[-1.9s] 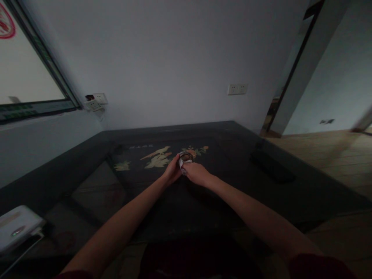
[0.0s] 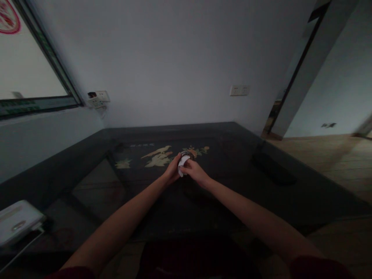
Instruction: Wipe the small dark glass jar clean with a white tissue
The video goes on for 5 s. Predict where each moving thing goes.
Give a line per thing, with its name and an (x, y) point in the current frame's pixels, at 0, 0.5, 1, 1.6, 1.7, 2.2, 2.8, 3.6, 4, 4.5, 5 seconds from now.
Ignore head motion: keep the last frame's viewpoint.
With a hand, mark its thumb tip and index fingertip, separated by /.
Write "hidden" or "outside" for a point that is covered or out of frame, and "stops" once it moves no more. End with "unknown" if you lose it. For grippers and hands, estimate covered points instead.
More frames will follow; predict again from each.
right hand: (180, 169)/(177, 165) (187, 172)/(181, 168) (186, 173)/(182, 165) (183, 175)/(181, 170) (186, 174)/(182, 169) (187, 171)/(185, 165) (181, 175)/(180, 171) (182, 175)/(180, 168) (180, 172)/(178, 167) (188, 170)/(185, 163) (180, 172)/(180, 169)

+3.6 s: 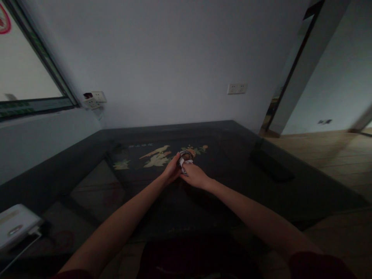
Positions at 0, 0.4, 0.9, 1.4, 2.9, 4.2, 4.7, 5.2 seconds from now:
right hand: (181, 174)/(179, 168) (179, 171)/(177, 167) (187, 170)/(184, 162) (179, 172)/(179, 169) (180, 172)/(179, 168) (186, 165)/(181, 163) stops

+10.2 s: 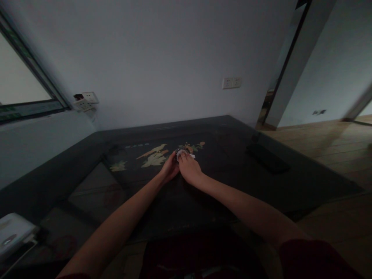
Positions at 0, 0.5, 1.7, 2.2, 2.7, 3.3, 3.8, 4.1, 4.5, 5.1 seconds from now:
small dark glass jar: (183, 155) (182, 154) (182, 155) (182, 155) (181, 154) (181, 155) (180, 154) (181, 155) (174, 156) (179, 159)
white tissue: (183, 153) (179, 156) (181, 153) (179, 156) (183, 155) (183, 155) (181, 154) (177, 157) (193, 145) (190, 153)
left hand: (177, 153)/(184, 152) (175, 152)/(182, 152) (176, 152)/(184, 151) (176, 152)/(182, 152) (175, 152)/(183, 152) (175, 152)/(183, 151) (175, 152)/(182, 153) (174, 153)/(180, 152) (166, 149)/(177, 150) (171, 150)/(183, 152)
right hand: (182, 162)/(178, 155) (178, 167)/(176, 160) (181, 162)/(178, 155) (178, 165)/(176, 159) (180, 162)/(177, 157) (179, 163)/(176, 158) (180, 163)/(175, 158) (181, 162)/(176, 162) (194, 143)/(193, 141) (189, 152)/(190, 149)

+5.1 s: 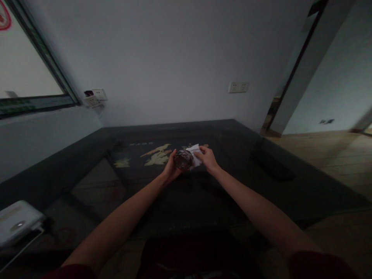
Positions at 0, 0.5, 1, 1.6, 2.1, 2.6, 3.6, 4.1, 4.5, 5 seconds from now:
small dark glass jar: (183, 160) (181, 159) (184, 161) (181, 160) (181, 158) (186, 155) (189, 153) (188, 154) stops
white tissue: (195, 154) (194, 154) (190, 149) (192, 152) (188, 151) (181, 142) (177, 144) (180, 147) (183, 149) (180, 152)
left hand: (176, 150)/(188, 153) (174, 150)/(185, 152) (178, 151)/(191, 155) (174, 150)/(187, 152) (173, 150)/(182, 150) (182, 153)/(181, 146) (176, 149)/(172, 145) (179, 151)/(176, 151) (171, 145)/(179, 152) (176, 150)/(182, 147)
right hand: (194, 153)/(194, 151) (196, 153)/(194, 144) (193, 155)/(186, 153) (198, 153)/(192, 148) (189, 162)/(186, 145) (191, 150)/(186, 145) (190, 153)/(190, 149) (188, 155)/(187, 153) (188, 154)/(188, 151) (182, 162)/(185, 150)

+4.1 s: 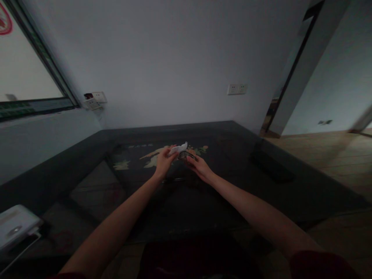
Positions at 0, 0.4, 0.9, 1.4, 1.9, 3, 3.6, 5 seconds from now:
small dark glass jar: (187, 156) (189, 157) (186, 159) (185, 155) (180, 160) (182, 158) (182, 159) (175, 166)
white tissue: (179, 149) (182, 151) (179, 154) (179, 152) (174, 155) (173, 151) (172, 157) (171, 152)
left hand: (179, 153)/(175, 153) (171, 147)/(179, 154) (176, 152)/(181, 149) (175, 151)/(177, 146) (170, 152)/(176, 153) (170, 151)/(177, 146) (171, 154)/(175, 145) (169, 153)/(178, 153)
right hand: (187, 157)/(186, 155) (188, 156)/(187, 153) (181, 164)/(185, 152) (182, 159)/(184, 151) (182, 159)/(180, 154) (179, 169)/(185, 151) (177, 173)/(185, 147) (173, 180)/(178, 153)

